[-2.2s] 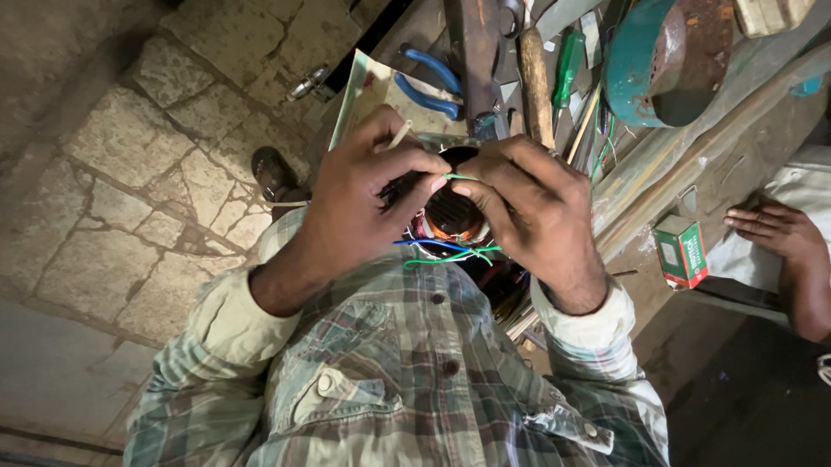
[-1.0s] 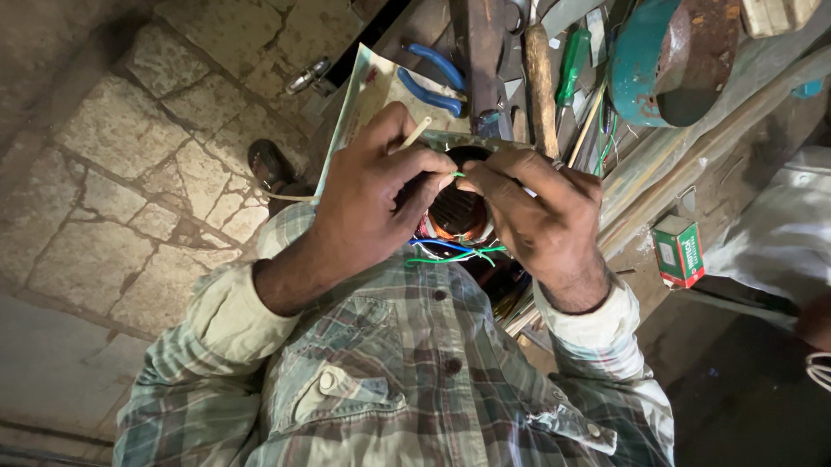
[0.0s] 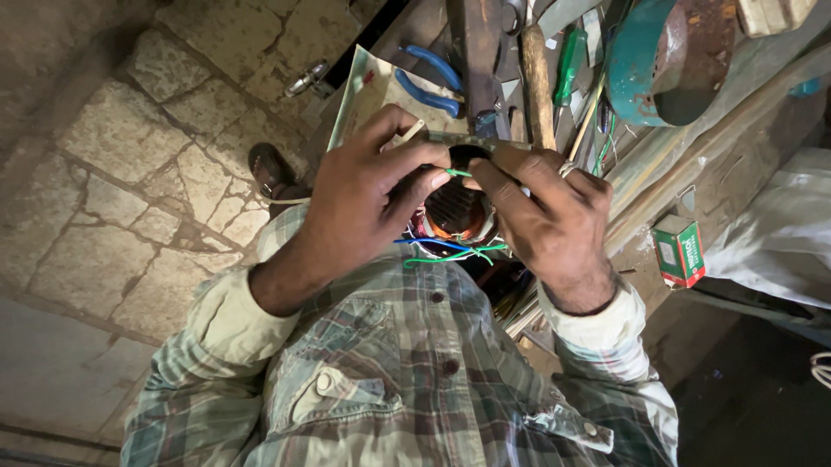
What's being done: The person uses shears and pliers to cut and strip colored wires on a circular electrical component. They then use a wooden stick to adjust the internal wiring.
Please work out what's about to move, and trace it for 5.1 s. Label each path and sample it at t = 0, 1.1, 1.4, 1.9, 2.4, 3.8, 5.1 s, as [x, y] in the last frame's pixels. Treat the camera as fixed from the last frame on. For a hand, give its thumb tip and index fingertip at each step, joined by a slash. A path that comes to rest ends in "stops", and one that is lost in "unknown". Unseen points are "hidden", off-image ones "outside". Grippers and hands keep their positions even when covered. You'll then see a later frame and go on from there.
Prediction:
large metal shears: hidden hidden hidden hidden hidden [572, 177] [617, 324]
long thin cream sleeving stick: [383, 156] [396, 159] [395, 158] [400, 157] [397, 149] [420, 159] [412, 133]
long thin green wire piece: [462, 173] [470, 180] [467, 180] [477, 178] [470, 169] [484, 321] [463, 296]
left hand: [446, 179]/[442, 157] [458, 184]/[453, 168] [457, 183]/[454, 169] [457, 180]/[454, 167] [458, 173]/[454, 159] [454, 181]/[463, 168] [461, 169]/[451, 163]
right hand: [496, 183]/[479, 159] [488, 183]/[489, 168] [492, 186]/[482, 167] [493, 182]/[492, 171] [477, 171]/[484, 160] [529, 232]/[549, 236] [570, 389]/[542, 331]

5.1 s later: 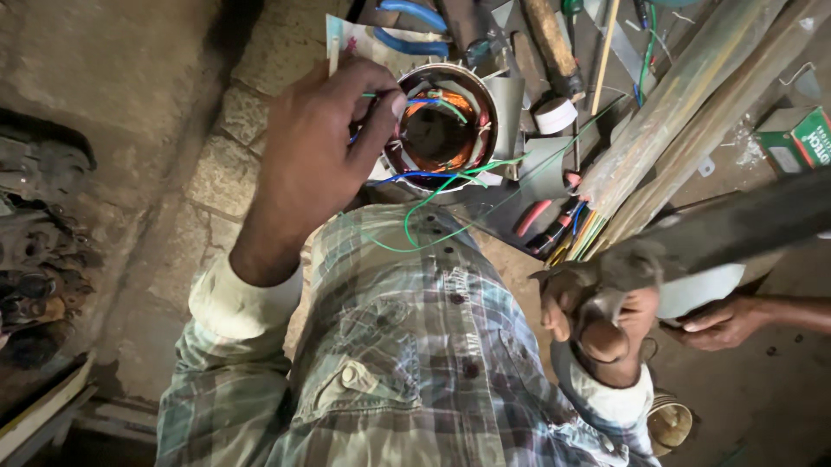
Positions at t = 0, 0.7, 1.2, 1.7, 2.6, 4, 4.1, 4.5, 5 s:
large metal shears: [669, 253] [491, 266] [497, 249] [504, 244] [506, 244] [678, 134] [673, 129] stops
long thin cream sleeving stick: [332, 67] [357, 83] [396, 81] [419, 91] [419, 99] [453, 202] [467, 211] [424, 252] [422, 294]
long thin green wire piece: [441, 240] [443, 224] [456, 210] [468, 212] [473, 213] [592, 319] [605, 320] [611, 254] [746, 170]
left hand: [401, 95]/[393, 92] [418, 109]/[416, 106] [459, 106]/[451, 106] [482, 115]/[476, 111] [484, 117]/[475, 115] [506, 225]/[485, 210] [510, 242]/[497, 222] [355, 278]/[358, 253] [349, 306]/[354, 272]
right hand: [610, 340]/[575, 278] [545, 323]/[510, 311] [538, 306]/[507, 315] [540, 309]/[513, 312] [524, 303]/[514, 309] [697, 178]/[708, 163] [653, 217]/[658, 186] [793, 275]/[785, 259] outside

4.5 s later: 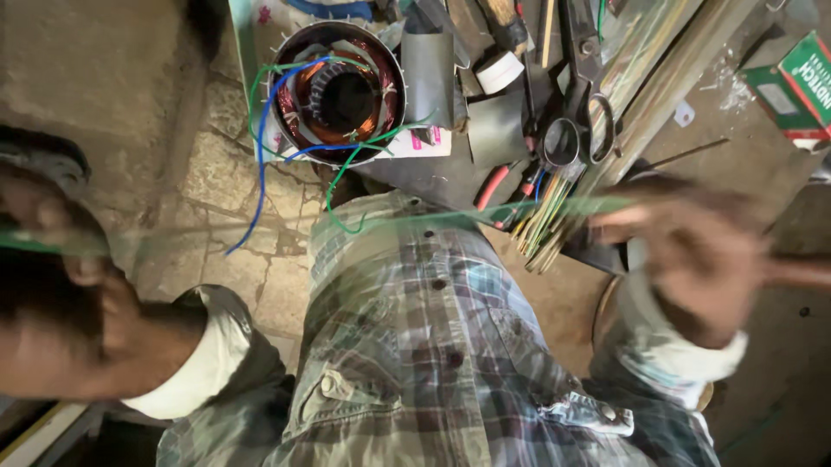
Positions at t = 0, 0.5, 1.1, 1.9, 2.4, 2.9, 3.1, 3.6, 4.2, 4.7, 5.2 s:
round motor stator with copper windings and lead wires: [338, 93] [338, 93] [338, 93] [338, 93] [309, 87] [295, 68] [280, 72] stops
long thin cream sleeving stick: [162, 233] [72, 287] outside [307, 331] [206, 226] [258, 151] [295, 156] [291, 184] [295, 172] [275, 238] [372, 216]
long thin green wire piece: [351, 224] [633, 115] [315, 23] hidden hidden hidden hidden hidden hidden hidden hidden
left hand: [2, 270]/[13, 238] outside outside outside outside outside outside [150, 43]/outside [160, 92]/outside [121, 42]/[144, 34] [136, 51]/[144, 33]
right hand: [640, 241]/[631, 221] [770, 47]/[774, 50] [186, 273]/[248, 251] [288, 347]/[294, 337] [185, 240]/[191, 227] [234, 155]/[248, 149] [273, 164]/[283, 159] [276, 188]/[284, 184] [277, 182]/[288, 178] [244, 181]/[266, 180] [328, 190]/[345, 185]

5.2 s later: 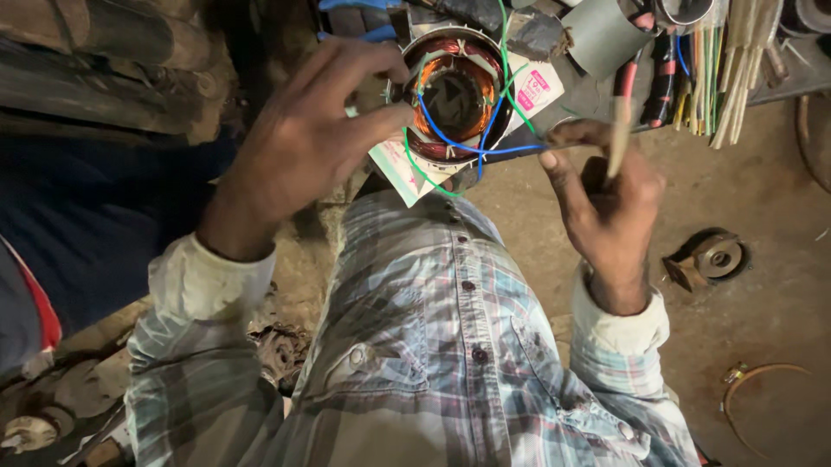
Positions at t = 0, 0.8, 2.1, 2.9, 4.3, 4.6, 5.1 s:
long thin cream sleeving stick: [617, 153] [397, 225] [445, 201] [405, 161] [448, 217] [426, 189] [454, 199]
left hand: [390, 139]/[401, 117] [363, 124]/[380, 112] [363, 119]/[378, 114] [357, 108]/[373, 85] [362, 116]/[379, 122] [362, 117]/[386, 122] [365, 112]/[385, 114]
right hand: [555, 159]/[569, 144] [390, 198]/[413, 169] [436, 207]/[451, 170] [421, 200]/[424, 142] [441, 178]/[447, 175] [430, 183]/[443, 187] [470, 137]/[490, 130]

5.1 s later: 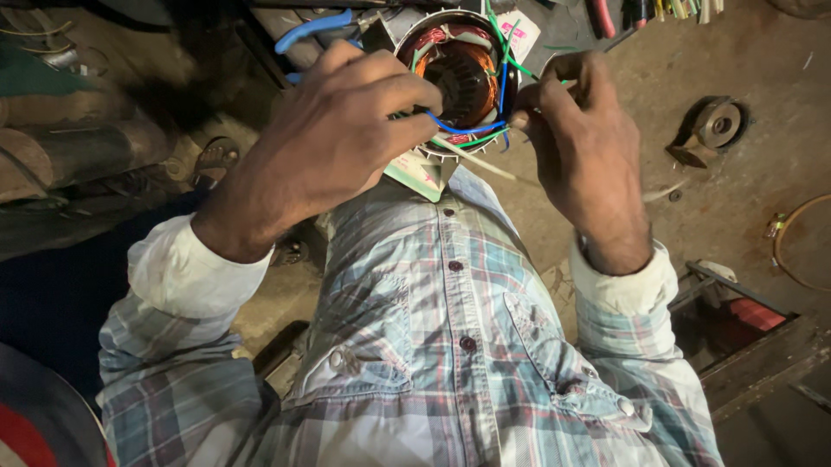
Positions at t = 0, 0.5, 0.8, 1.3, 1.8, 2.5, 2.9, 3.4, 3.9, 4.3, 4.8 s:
round motor stator with copper windings and lead wires: [453, 82] [457, 81] [460, 82] [461, 81] [465, 77] [468, 69] [467, 71] [458, 52] [451, 64] [470, 56] [461, 51]
long thin cream sleeving stick: [535, 184] [502, 195] [533, 152] [636, 118] [589, 115] [588, 117] [583, 118] [628, 95] [567, 126] [602, 137] [504, 130]
left hand: [411, 137]/[431, 131] [417, 142]/[434, 129] [420, 141]/[433, 133] [442, 146]/[442, 130] [451, 145]/[454, 122] [417, 126]/[436, 102] [425, 140]/[442, 117] [441, 142]/[450, 121] [451, 149]/[461, 131] [471, 145]/[478, 132] [464, 148]/[478, 127]
right hand: [516, 117]/[535, 102] [470, 188]/[492, 148] [501, 152]/[497, 134] [519, 150]/[488, 133] [525, 150]/[497, 128] [531, 142]/[483, 115] [532, 151]/[486, 118] [513, 138]/[484, 106] [513, 143]/[518, 100] [544, 123]/[565, 90] [525, 51]/[530, 21]

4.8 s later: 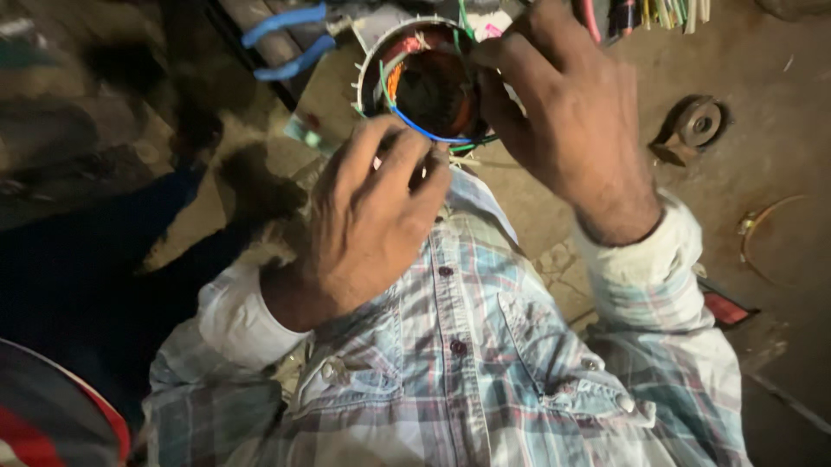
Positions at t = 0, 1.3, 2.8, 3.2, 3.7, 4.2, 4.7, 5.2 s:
round motor stator with copper windings and lead wires: [427, 84] [390, 78] [402, 76] [397, 82] [395, 82] [391, 79] stops
long thin cream sleeving stick: [467, 161] [497, 162] [505, 160] [497, 168] [502, 136] [552, 48] [579, 116] [524, 64]
left hand: [429, 175]/[443, 157] [400, 154]/[408, 110] [409, 153]/[419, 122] [400, 163]/[419, 116] [394, 161]/[420, 108] [398, 159]/[415, 131] [389, 157]/[413, 98] [398, 156]/[418, 121]
right hand: [489, 86]/[492, 62] [495, 106]/[495, 91] [501, 61]/[486, 33] [478, 178]/[505, 132] [474, 145]/[476, 125] [485, 95]/[453, 98] [477, 121]/[473, 103] [501, 106]/[467, 99]

